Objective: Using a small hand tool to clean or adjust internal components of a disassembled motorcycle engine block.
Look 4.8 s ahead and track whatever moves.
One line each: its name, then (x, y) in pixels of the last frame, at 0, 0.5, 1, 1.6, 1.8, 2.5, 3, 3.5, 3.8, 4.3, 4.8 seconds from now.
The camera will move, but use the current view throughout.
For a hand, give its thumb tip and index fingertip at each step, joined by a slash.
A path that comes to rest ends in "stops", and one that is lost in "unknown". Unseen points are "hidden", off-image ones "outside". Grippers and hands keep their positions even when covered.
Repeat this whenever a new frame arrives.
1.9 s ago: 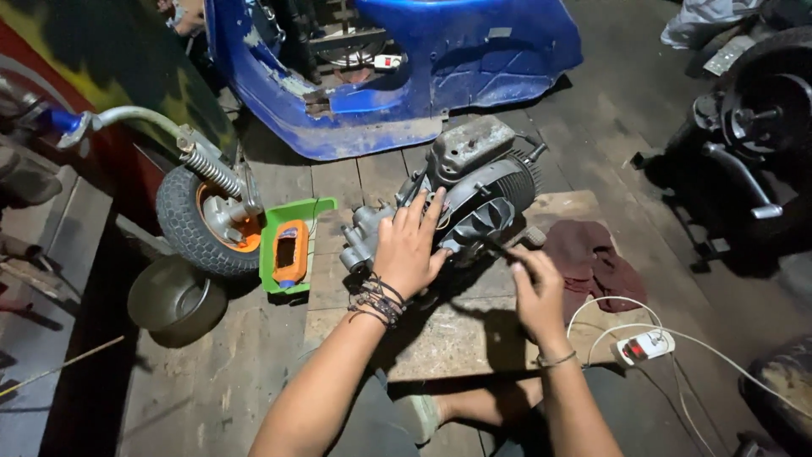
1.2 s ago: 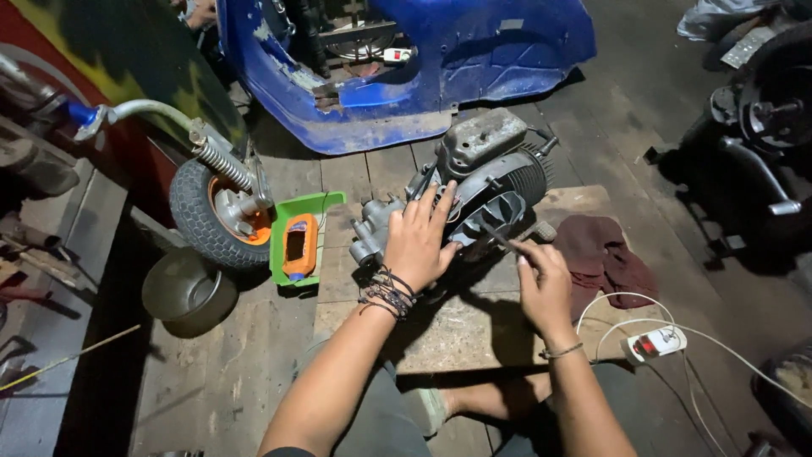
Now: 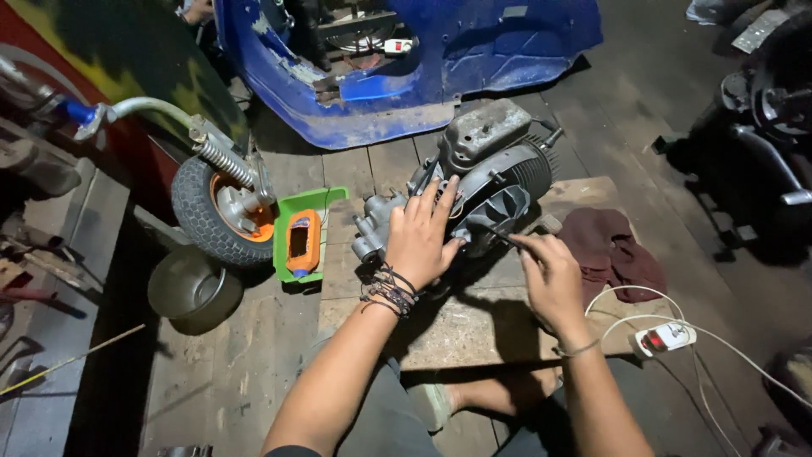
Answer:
small black cleaning brush: (505, 237) (537, 233) (532, 239) (520, 241) (523, 232) (539, 231) (511, 236) (528, 239) (527, 239) (510, 244) (506, 241)
left hand: (460, 242)/(455, 179) (458, 243)/(455, 177) (451, 250)/(456, 175) (453, 252)/(457, 177) (456, 256)/(453, 177) (464, 243)/(455, 169) (458, 251)/(467, 179) (457, 263)/(464, 186) (461, 251)/(457, 181) (463, 247)/(457, 180) (461, 244)/(456, 181)
right hand: (525, 255)/(512, 240) (549, 248)/(541, 236) (544, 255)/(540, 242) (533, 255)/(523, 240) (536, 252)/(526, 234) (551, 244)/(543, 230) (527, 252)/(516, 234) (542, 255)/(530, 239) (541, 251)/(529, 238) (526, 260)/(514, 247) (523, 260)/(512, 242)

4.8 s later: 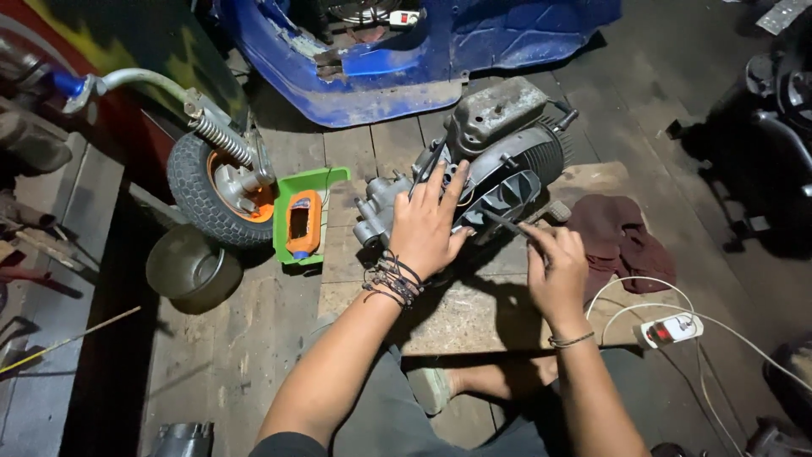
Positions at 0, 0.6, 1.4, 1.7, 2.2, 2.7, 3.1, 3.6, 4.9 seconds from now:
small black cleaning brush: (514, 228) (509, 231) (522, 226) (541, 239) (546, 237) (531, 235) (491, 248) (504, 238) (515, 235)
left hand: (467, 230)/(465, 164) (466, 231)/(464, 163) (462, 233)/(463, 164) (475, 222)/(460, 159) (462, 235)/(466, 160) (449, 246)/(469, 171) (448, 242)/(466, 171) (463, 236)/(464, 164) (461, 235)/(464, 164)
right hand: (531, 249)/(521, 230) (529, 247)/(516, 230) (541, 243)/(530, 227) (558, 253)/(547, 240) (561, 253)/(551, 236) (548, 251)/(539, 237) (517, 261)/(504, 249) (524, 254)/(509, 239) (536, 252)/(523, 236)

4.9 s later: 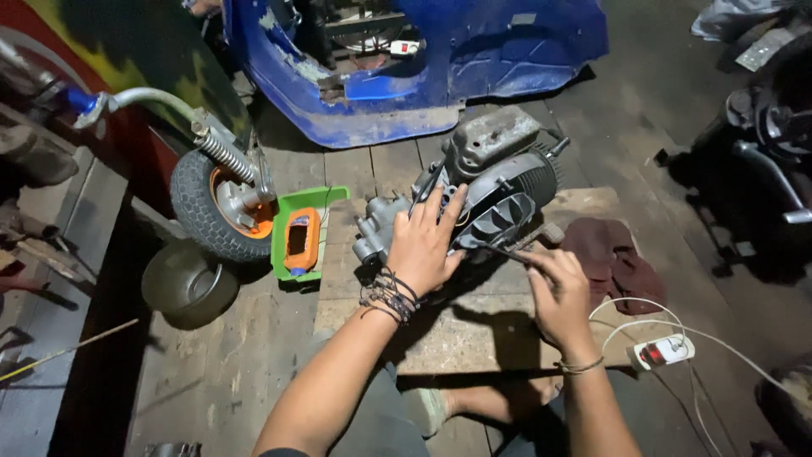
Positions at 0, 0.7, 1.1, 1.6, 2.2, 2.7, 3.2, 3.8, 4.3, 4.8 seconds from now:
small black cleaning brush: (511, 254) (524, 248) (523, 240) (524, 245) (521, 239) (534, 241) (527, 238) (511, 247) (531, 242) (532, 242)
right hand: (531, 271)/(519, 256) (539, 263)/(528, 250) (538, 257)/(526, 241) (538, 260)/(528, 244) (536, 259)/(526, 241) (543, 262)/(536, 243) (539, 255)/(531, 239) (525, 269)/(514, 250) (543, 261)/(530, 241) (545, 262)/(536, 243)

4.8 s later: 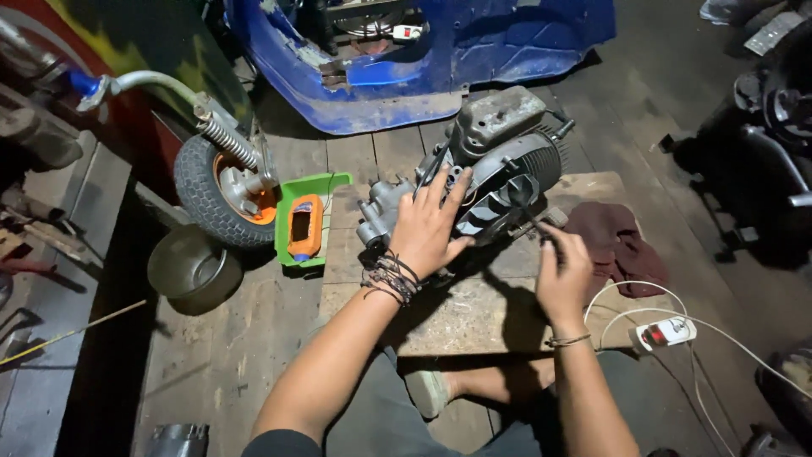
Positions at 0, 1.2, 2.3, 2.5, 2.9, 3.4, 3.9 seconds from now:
small black cleaning brush: (535, 225) (529, 229) (548, 214) (518, 222) (518, 221) (541, 219) (534, 213)
right hand: (548, 244)/(539, 225) (543, 242)/(534, 228) (554, 233)/(549, 217) (531, 243)/(521, 221) (532, 241)/(520, 219) (548, 240)/(540, 222) (541, 234)/(534, 213)

